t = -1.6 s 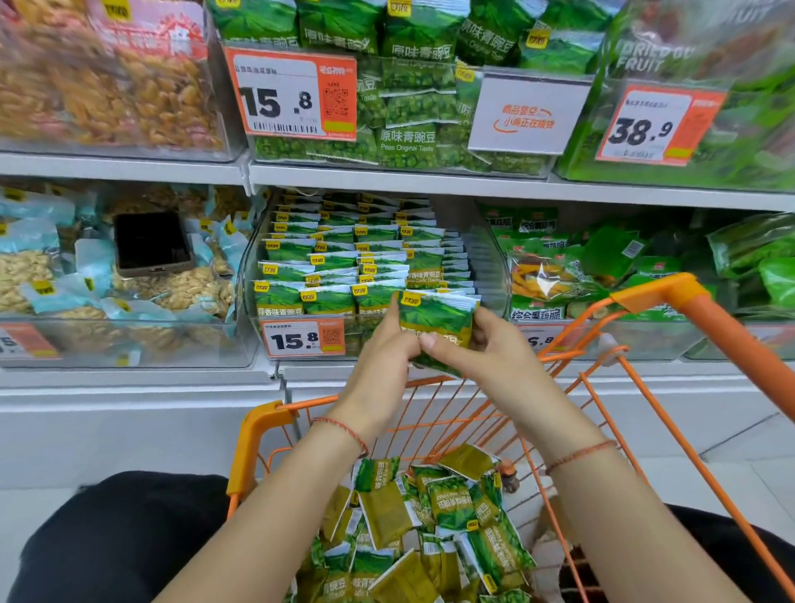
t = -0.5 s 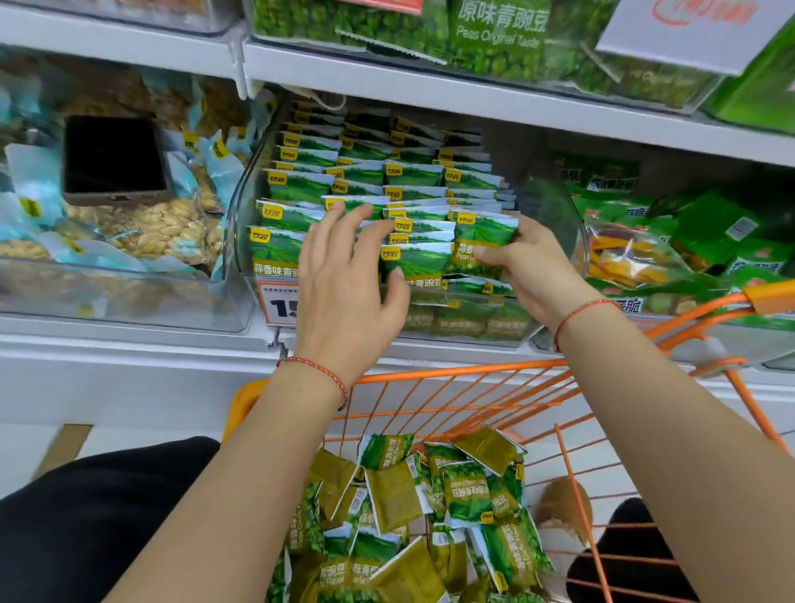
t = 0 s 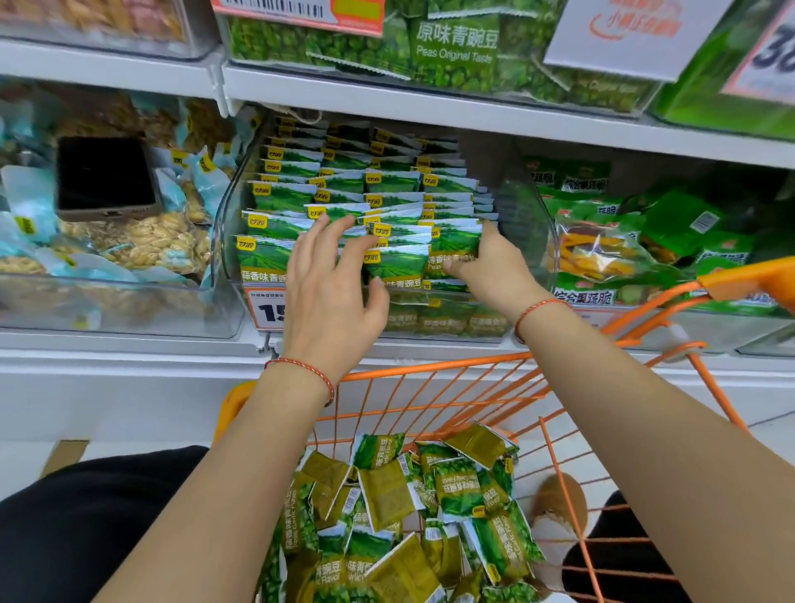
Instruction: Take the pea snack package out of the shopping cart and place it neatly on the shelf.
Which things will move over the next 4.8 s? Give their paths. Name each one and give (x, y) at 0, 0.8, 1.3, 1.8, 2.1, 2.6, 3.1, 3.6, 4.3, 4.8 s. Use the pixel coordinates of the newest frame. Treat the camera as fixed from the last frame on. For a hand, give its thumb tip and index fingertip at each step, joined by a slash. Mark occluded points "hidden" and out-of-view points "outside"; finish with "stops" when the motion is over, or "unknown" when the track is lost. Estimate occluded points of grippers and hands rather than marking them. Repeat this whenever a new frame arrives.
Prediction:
green pea snack packets: hidden hidden (441, 458) (463, 481) (501, 467) (523, 280) (460, 255) (466, 267) (460, 277) (460, 277)
left hand: (374, 277)/(370, 242) (408, 513)/(390, 462) (425, 483)/(407, 469) (455, 471)/(448, 458) (500, 447)/(472, 426) (420, 317)/(393, 297) (421, 304)/(395, 290) (417, 297)/(385, 276) (416, 302)/(385, 279) (406, 300)/(381, 280)
right hand: (443, 254)/(482, 212) (487, 472)/(471, 413) (467, 448)/(481, 421) (501, 433)/(537, 463) (504, 483)/(485, 429) (495, 285)/(512, 260) (439, 250)/(475, 220) (458, 267)/(472, 237) (472, 233)/(483, 243) (471, 230)/(495, 256)

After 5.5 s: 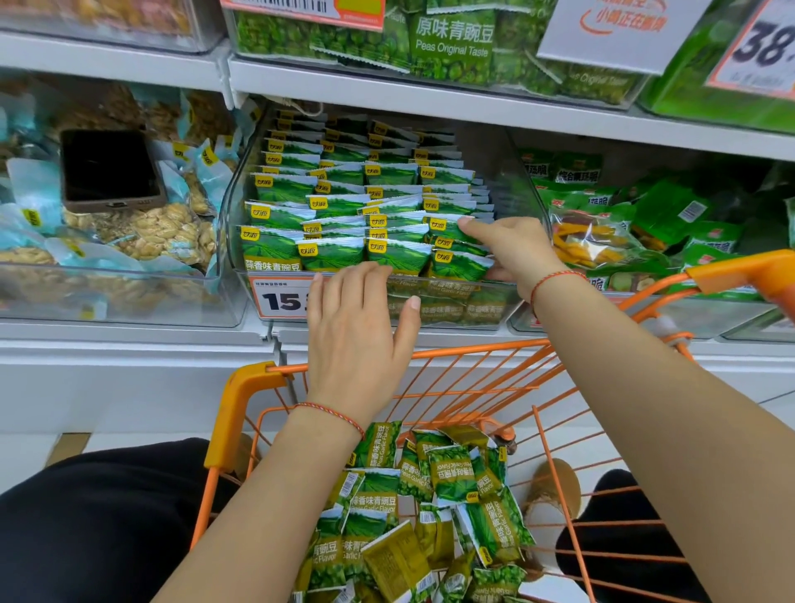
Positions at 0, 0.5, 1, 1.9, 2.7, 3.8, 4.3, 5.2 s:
green pea snack packets: hidden hidden hidden (434, 469) (465, 430) (468, 409) (555, 373) (544, 374)
left hand: (406, 297)/(386, 277) (433, 303)/(427, 301) (383, 485)/(363, 460) (379, 543)/(365, 510) (458, 387)/(456, 389) (452, 414)/(423, 372) (467, 542)/(425, 543) (381, 396)/(409, 356)
right hand: (458, 217)/(483, 236) (478, 236)/(497, 259) (480, 458)/(499, 471) (455, 473)/(446, 445) (498, 427)/(455, 414) (518, 370)/(489, 363) (559, 362)/(557, 350) (556, 355)/(557, 334)

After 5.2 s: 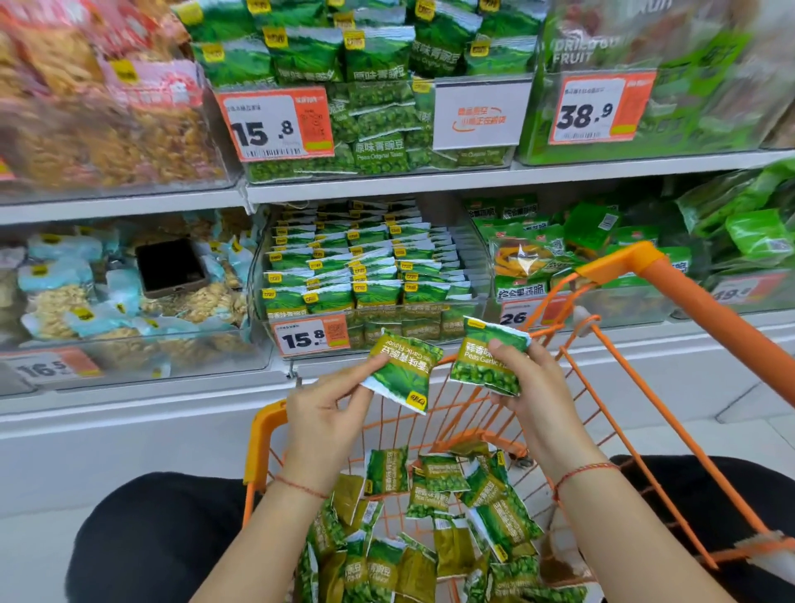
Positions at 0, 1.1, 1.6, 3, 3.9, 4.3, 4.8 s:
green pea snack packets: (489, 356) (473, 357) (475, 355) (435, 243) (438, 219) stops
green pea snack packet: (404, 370) (439, 351) (433, 349) (435, 243) (438, 219) stops
left hand: (365, 381)/(377, 347) (451, 334)/(445, 333) (449, 346)/(434, 325) (453, 256)/(440, 248) (442, 225)/(436, 188) (440, 219)/(429, 179) (432, 200)/(428, 197)
right hand: (489, 337)/(497, 326) (462, 353)/(462, 333) (480, 347)/(466, 327) (471, 216)/(472, 227) (465, 241)/(477, 230) (463, 243)/(478, 229) (466, 248)/(481, 229)

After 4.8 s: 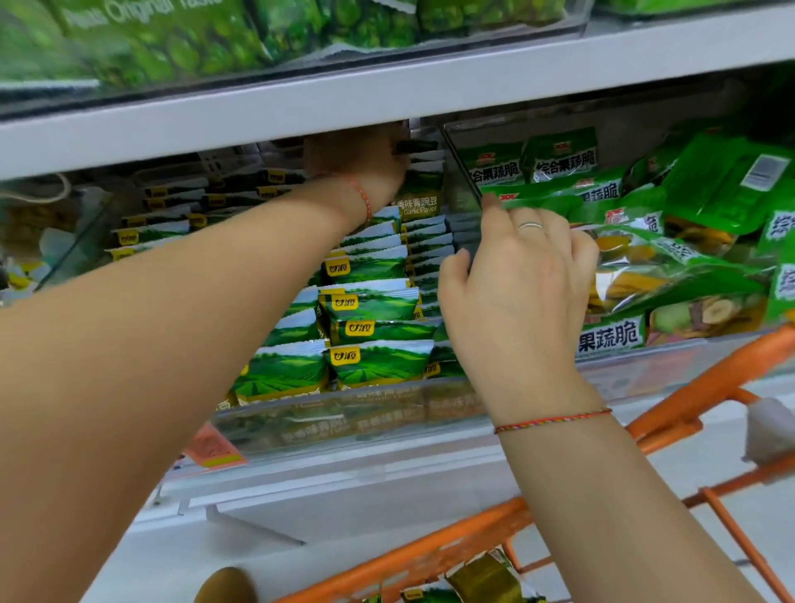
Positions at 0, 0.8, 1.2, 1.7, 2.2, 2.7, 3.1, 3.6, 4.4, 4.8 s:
left hand: (405, 154)/(400, 148) outside outside outside outside outside outside outside outside/(301, 578) outside
right hand: (470, 250)/(500, 207) outside outside outside outside outside/(500, 506) outside/(586, 497) outside/(607, 508) outside/(546, 524) outside

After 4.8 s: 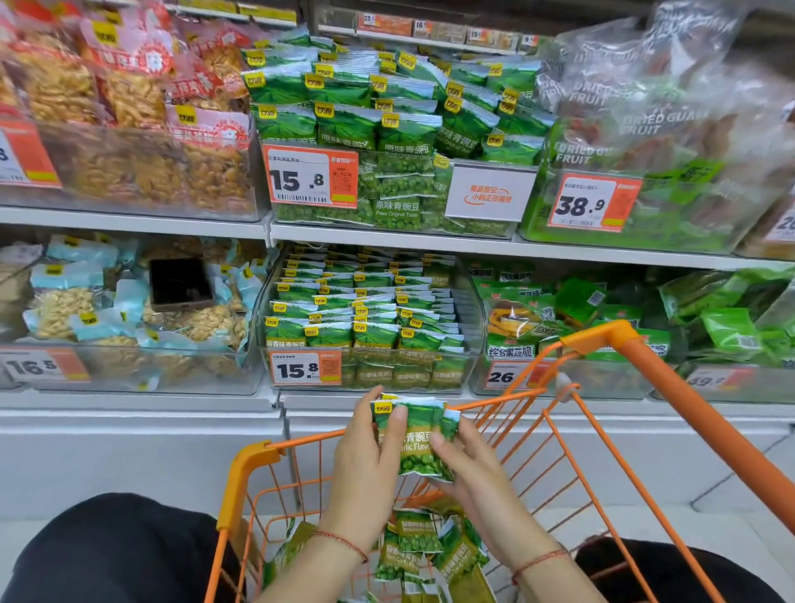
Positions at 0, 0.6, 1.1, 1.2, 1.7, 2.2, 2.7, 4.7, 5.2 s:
green pea snack packets: (419, 435) (422, 439) (429, 422) (429, 393) (447, 295) (444, 271) (443, 277) (442, 288) (442, 288)
left hand: (403, 407)/(388, 375) (413, 416)/(387, 369) (435, 448)/(441, 355) (434, 415)/(434, 334) (453, 316)/(445, 274) (445, 280)/(435, 239) (443, 289)/(437, 251) unknown
right hand: (424, 435)/(426, 412) (402, 451)/(421, 401) (419, 429)/(420, 378) (421, 401)/(432, 358) (480, 310)/(477, 295) (463, 329)/(479, 293) (461, 327)/(481, 295) unknown

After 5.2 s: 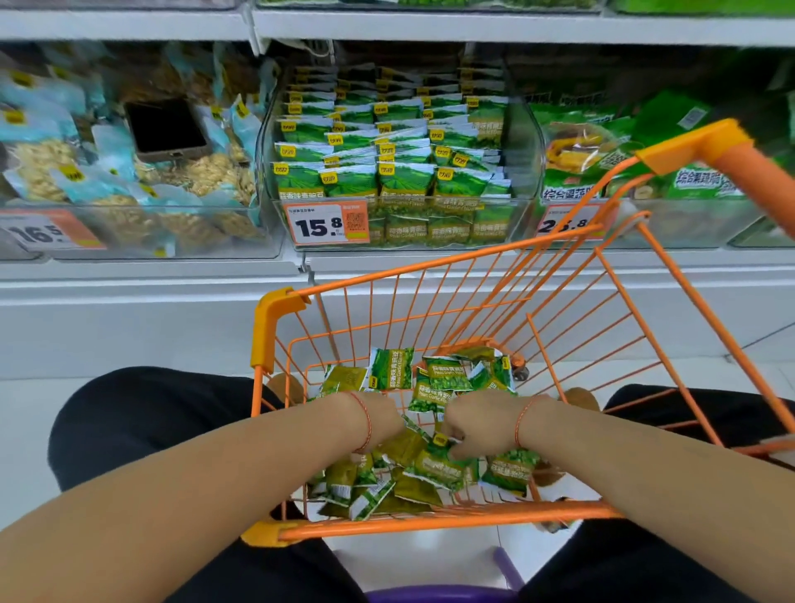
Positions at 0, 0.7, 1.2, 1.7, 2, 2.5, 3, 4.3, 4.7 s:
green pea snack packets: (420, 445) (439, 329) (449, 336) (437, 359) (423, 348) (448, 286) (442, 287) (429, 287) (436, 284)
left hand: (353, 431)/(359, 430) (409, 315)/(419, 301) (416, 322)/(431, 310) (446, 325)/(445, 326) (427, 298)/(434, 295) (421, 269)/(411, 250) (429, 284)/(429, 269) (418, 273)/(392, 222) (429, 276)/(401, 226)
right hand: (450, 452)/(473, 443) (492, 304)/(513, 323) (502, 280)/(500, 272) (451, 300)/(454, 319) (430, 314)/(445, 310) (441, 304)/(449, 269) (438, 303)/(447, 271) (428, 311)/(429, 279) (424, 317)/(433, 278)

